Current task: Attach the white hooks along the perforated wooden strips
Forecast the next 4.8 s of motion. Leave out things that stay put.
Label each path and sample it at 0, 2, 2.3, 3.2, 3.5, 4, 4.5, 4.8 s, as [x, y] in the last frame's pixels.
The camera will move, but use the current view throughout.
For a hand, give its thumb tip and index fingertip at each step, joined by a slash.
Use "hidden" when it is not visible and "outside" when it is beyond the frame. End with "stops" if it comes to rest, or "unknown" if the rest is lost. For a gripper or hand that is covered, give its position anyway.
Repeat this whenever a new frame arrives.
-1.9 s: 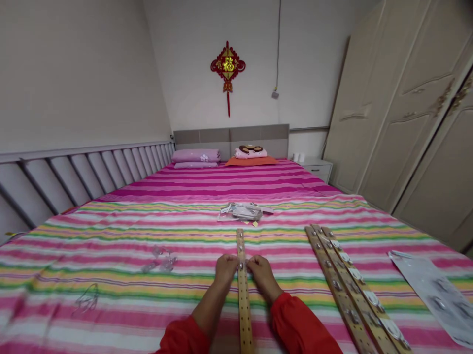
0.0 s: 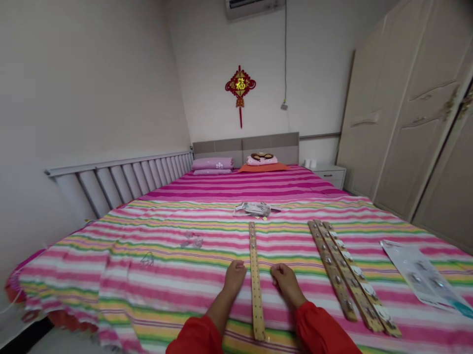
clear adhesive hook: hidden [196, 243] [198, 244] [258, 267] [257, 267] [255, 261] [255, 256] [254, 256]
left hand: [247, 267]/[244, 263] [202, 242]/[191, 240] [203, 244]/[193, 242] [256, 272]/[257, 261] [254, 261]/[259, 266] [249, 250]/[251, 257] [252, 252]/[249, 252] [252, 254]/[250, 253]
right hand: [271, 267]/[274, 272] [271, 270]/[271, 276] [271, 270]/[272, 276] [263, 260]/[258, 259] [260, 263]/[257, 262] [257, 254]/[260, 264] [256, 252]/[260, 258] [257, 253]/[261, 259]

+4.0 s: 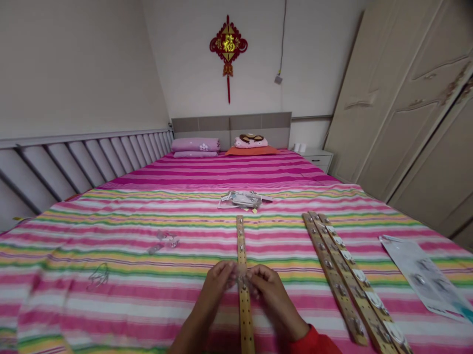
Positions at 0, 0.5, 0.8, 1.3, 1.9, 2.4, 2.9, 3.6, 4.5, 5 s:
clear adhesive hook: [243, 278] [243, 264] stops
clear adhesive hook: hidden hidden hidden hidden hidden [163, 243] [177, 253] [250, 334] [251, 315] [245, 291]
left hand: [237, 262]/[238, 267] [240, 259]/[236, 257] [239, 260]/[237, 258] [240, 259]/[237, 258] [237, 258]/[236, 259] [164, 245]/[163, 242] [178, 253]/[178, 253] [238, 337]/[245, 340] [244, 308]/[240, 293] [241, 285]/[237, 289]
right hand: [246, 270]/[250, 279] [245, 260]/[249, 266] [246, 259]/[250, 266] [247, 260]/[252, 268] [248, 260]/[248, 263] [250, 262]/[250, 264] [250, 261]/[250, 265] [252, 315]/[254, 323] [254, 301]/[257, 307] [247, 279]/[252, 286]

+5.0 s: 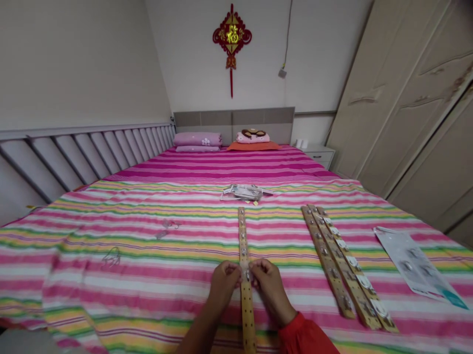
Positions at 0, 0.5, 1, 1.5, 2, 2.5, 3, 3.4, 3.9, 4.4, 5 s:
clear adhesive hook: hidden hidden hidden hidden [158, 237] [160, 234] [186, 248] [238, 294] [253, 334] [248, 307] [247, 292]
left hand: [242, 267]/[238, 271] [238, 265]/[239, 267] [241, 266]/[238, 266] [242, 266]/[238, 267] [170, 246]/[172, 246] [156, 238]/[159, 237] [185, 257]/[182, 256] [231, 292]/[225, 296] [247, 320]/[244, 321] [247, 303]/[242, 297] [244, 286]/[240, 288]
right hand: [248, 262]/[252, 268] [249, 259]/[252, 266] [249, 261]/[252, 267] [247, 261]/[252, 266] [256, 264]/[256, 266] [258, 261]/[257, 264] [259, 261]/[258, 263] [260, 269]/[259, 273] [254, 325]/[254, 325] [252, 303]/[255, 307] [252, 288]/[256, 296]

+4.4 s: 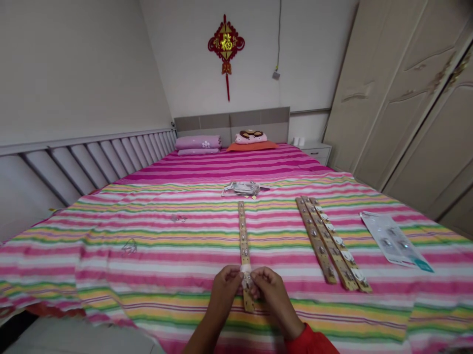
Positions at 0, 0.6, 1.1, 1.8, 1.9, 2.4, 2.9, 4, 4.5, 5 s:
clear adhesive hook: hidden hidden hidden hidden hidden [176, 218] [176, 218] [222, 280] [243, 322] [247, 310]
left hand: [246, 273]/[242, 271] [244, 264]/[241, 266] [243, 264]/[240, 265] [243, 266]/[239, 267] [243, 264]/[239, 267] [187, 228]/[188, 229] [182, 218]/[184, 217] [221, 277]/[220, 273] [238, 323]/[241, 318] unknown
right hand: [250, 272]/[253, 277] [251, 264]/[254, 271] [251, 263]/[254, 271] [250, 267]/[254, 274] [251, 265]/[254, 274] [256, 248]/[256, 253] [256, 249]/[256, 253] [263, 256]/[264, 267] [250, 303]/[247, 321] [258, 302]/[255, 317]

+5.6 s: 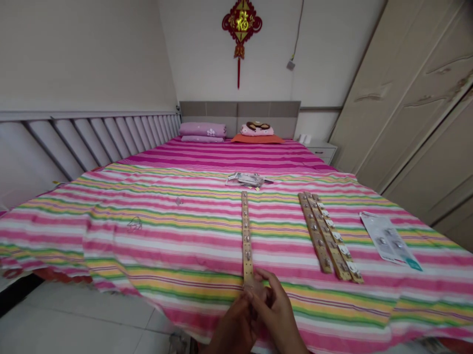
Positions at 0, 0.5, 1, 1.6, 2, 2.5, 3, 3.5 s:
clear adhesive hook: [253, 291] [254, 285] [249, 288] [248, 275] [248, 274] [249, 276] stops
right hand: [249, 290]/[254, 273] [261, 280]/[262, 288] [252, 284]/[258, 292] [251, 264]/[253, 266] stops

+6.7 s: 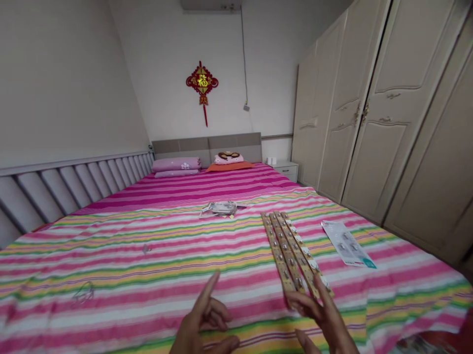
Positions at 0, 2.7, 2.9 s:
perforated wooden strip: [277, 255] [264, 251] [242, 247]
clear adhesive hook: [270, 235] [263, 232] [239, 225]
clear adhesive hook: [273, 246] [263, 243] [240, 236]
clear adhesive hook: [279, 259] [263, 256] [241, 251]
clear adhesive hook: [285, 275] [264, 272] [241, 272]
clear adhesive hook: [291, 296] [265, 296] [244, 298]
left hand: [231, 331]/[217, 277] [234, 302]/[239, 304] [229, 287]/[235, 288]
right hand: [303, 320]/[319, 272] [270, 279]/[260, 296] [249, 279]/[243, 297]

